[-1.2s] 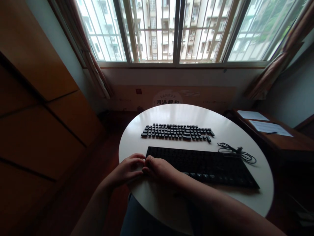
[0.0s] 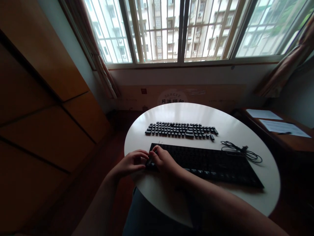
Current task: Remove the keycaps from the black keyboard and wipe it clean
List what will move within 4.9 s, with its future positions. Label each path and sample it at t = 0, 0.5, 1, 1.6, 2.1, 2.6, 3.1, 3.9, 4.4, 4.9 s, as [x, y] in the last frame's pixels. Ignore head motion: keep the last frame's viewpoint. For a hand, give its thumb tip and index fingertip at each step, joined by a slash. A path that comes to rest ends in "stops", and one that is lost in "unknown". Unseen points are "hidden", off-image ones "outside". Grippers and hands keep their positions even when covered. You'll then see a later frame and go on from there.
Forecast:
wire keycap puller: [155, 152] [151, 158] hidden hidden hidden [163, 151] [162, 156] [163, 155] [159, 154] [156, 159]
small black keycap: [148, 164] hidden hidden hidden [146, 162] [144, 137] stops
left hand: [146, 167]/[150, 160] [147, 167]/[149, 165] [147, 168]/[150, 165] [147, 167]/[148, 165] [147, 165]/[148, 162] [143, 138]/[144, 135] [145, 137]/[147, 135] [145, 137]/[146, 133] [143, 133]/[144, 133] [139, 132]/[143, 134]
right hand: [150, 153]/[152, 156] [145, 166]/[146, 163] [147, 164]/[149, 164] [148, 163]/[149, 163] [148, 161]/[149, 161] [160, 151]/[164, 152] [157, 158]/[161, 158] [159, 155]/[162, 155] [155, 155]/[157, 157] [151, 165]/[154, 164]

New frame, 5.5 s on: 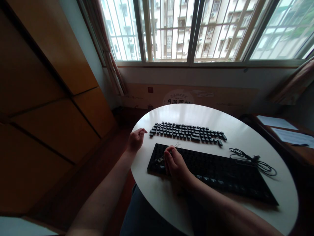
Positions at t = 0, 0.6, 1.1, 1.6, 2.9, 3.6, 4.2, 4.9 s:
wire keycap puller: [167, 154] [168, 152] [173, 149] [177, 145] [171, 151] [175, 148] [169, 152] [166, 158]
small black keycap: [157, 161] [159, 159] [161, 157] [154, 131] [155, 135] stops
left hand: [143, 130]/[147, 133] [156, 142]/[157, 144] [165, 158]/[167, 155] [155, 130]/[156, 127] [154, 136]/[155, 134] [154, 134]/[155, 131] [166, 147]/[168, 147] [165, 147]/[168, 148]
right hand: [165, 152]/[164, 156] [165, 152]/[167, 153] [164, 157]/[165, 157] [175, 144]/[177, 146] [168, 153]/[172, 153] [170, 149]/[172, 150] [164, 155]/[166, 158] [161, 163]/[164, 163]

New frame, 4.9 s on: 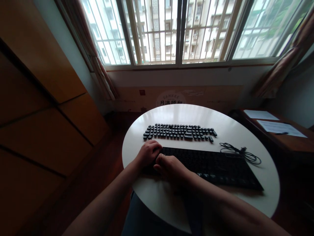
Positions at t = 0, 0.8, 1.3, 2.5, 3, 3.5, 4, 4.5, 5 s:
wire keycap puller: [160, 160] [173, 142] hidden [176, 141] [176, 141] [175, 141] [175, 142] [177, 141] [182, 151]
small black keycap: hidden [169, 143] [175, 136] [156, 138] stops
left hand: [160, 149]/[162, 150] [169, 145]/[171, 144] [176, 139]/[175, 137] [154, 140]/[158, 139] [152, 140]/[157, 138] [154, 140]/[157, 138] [153, 138]/[156, 136] [153, 125]/[153, 127] [179, 150]/[179, 150]
right hand: [155, 165]/[159, 165] [171, 142]/[172, 143] [175, 138]/[177, 139] [172, 142]/[175, 143] [172, 142]/[175, 144] [172, 143]/[175, 144] [172, 143]/[175, 145] [173, 142]/[176, 143] [176, 157]/[179, 159]

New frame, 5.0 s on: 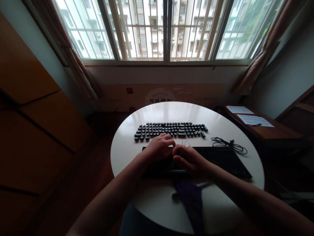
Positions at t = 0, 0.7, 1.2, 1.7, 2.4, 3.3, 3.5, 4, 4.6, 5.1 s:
wire keycap puller: [179, 151] [181, 156] [179, 159] [181, 163] [182, 164] [188, 157] [187, 157] [187, 157] [193, 148] [209, 135]
black spacebar keycap: [172, 172] [172, 172] [172, 172] [172, 172] [172, 172] [174, 163] [172, 165] [173, 166] [176, 155] [162, 125]
left hand: [174, 150]/[174, 149] [176, 153]/[178, 148] [176, 153]/[178, 148] [176, 154]/[178, 148] [176, 154]/[179, 149] [175, 148]/[175, 150] [172, 164]/[172, 161] [166, 168]/[166, 167] [171, 157]/[169, 156] [156, 130]/[153, 128]
right hand: [174, 158]/[176, 159] [174, 162]/[177, 164] [173, 168]/[177, 169] [174, 172]/[177, 170] [175, 172]/[177, 170] [179, 162]/[182, 162] [177, 162]/[181, 162] [179, 160]/[182, 162] [189, 149]/[190, 152] [210, 130]/[207, 137]

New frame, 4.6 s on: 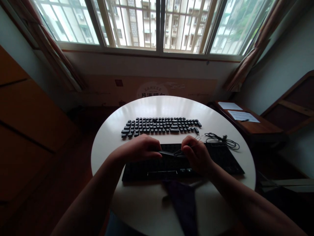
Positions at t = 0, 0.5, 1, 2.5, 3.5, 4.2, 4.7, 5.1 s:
wire keycap puller: [187, 147] [205, 131] [198, 135] [196, 137] [198, 135] [192, 147] [188, 149] [191, 148]
black spacebar keycap: [168, 154] [153, 121] [155, 139] [151, 134] stops
left hand: [162, 157]/[159, 155] [145, 126]/[142, 124] [149, 141]/[149, 139] [145, 136]/[145, 134] [153, 130]/[151, 133] [173, 145]/[165, 147] [174, 164]/[168, 160] [177, 172]/[171, 166]
right hand: [182, 148]/[183, 151] [205, 126]/[202, 133] [196, 130]/[195, 137] [193, 133]/[193, 140] [196, 130]/[195, 137] [184, 152]/[194, 156] [182, 157]/[190, 160] [183, 155]/[192, 157]

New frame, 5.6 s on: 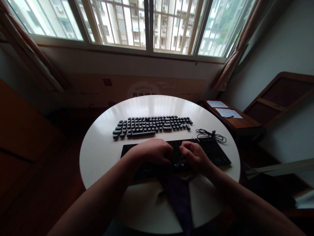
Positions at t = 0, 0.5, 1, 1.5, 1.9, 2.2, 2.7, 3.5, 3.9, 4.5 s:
wire keycap puller: [186, 151] [185, 152] [188, 157] [197, 151] [190, 152] [189, 151] [193, 148] [191, 150] stops
small black keycap: [176, 166] [176, 166] [177, 161] [179, 157] [180, 153] [181, 152] [161, 130] [158, 129] [157, 133] [158, 133]
left hand: [168, 163]/[165, 160] [168, 163]/[165, 160] [168, 164]/[166, 160] [172, 162]/[165, 159] [177, 158]/[176, 153] [180, 155]/[181, 150] [162, 132]/[163, 129] [159, 127]/[161, 126] [158, 134]/[160, 133] [158, 133]/[158, 133]
right hand: [179, 147]/[185, 156] [178, 149]/[184, 158] [179, 157]/[186, 165] [189, 145]/[192, 155] [185, 149]/[188, 158] [186, 149]/[190, 158] [190, 145]/[195, 155] [188, 147]/[194, 156] stops

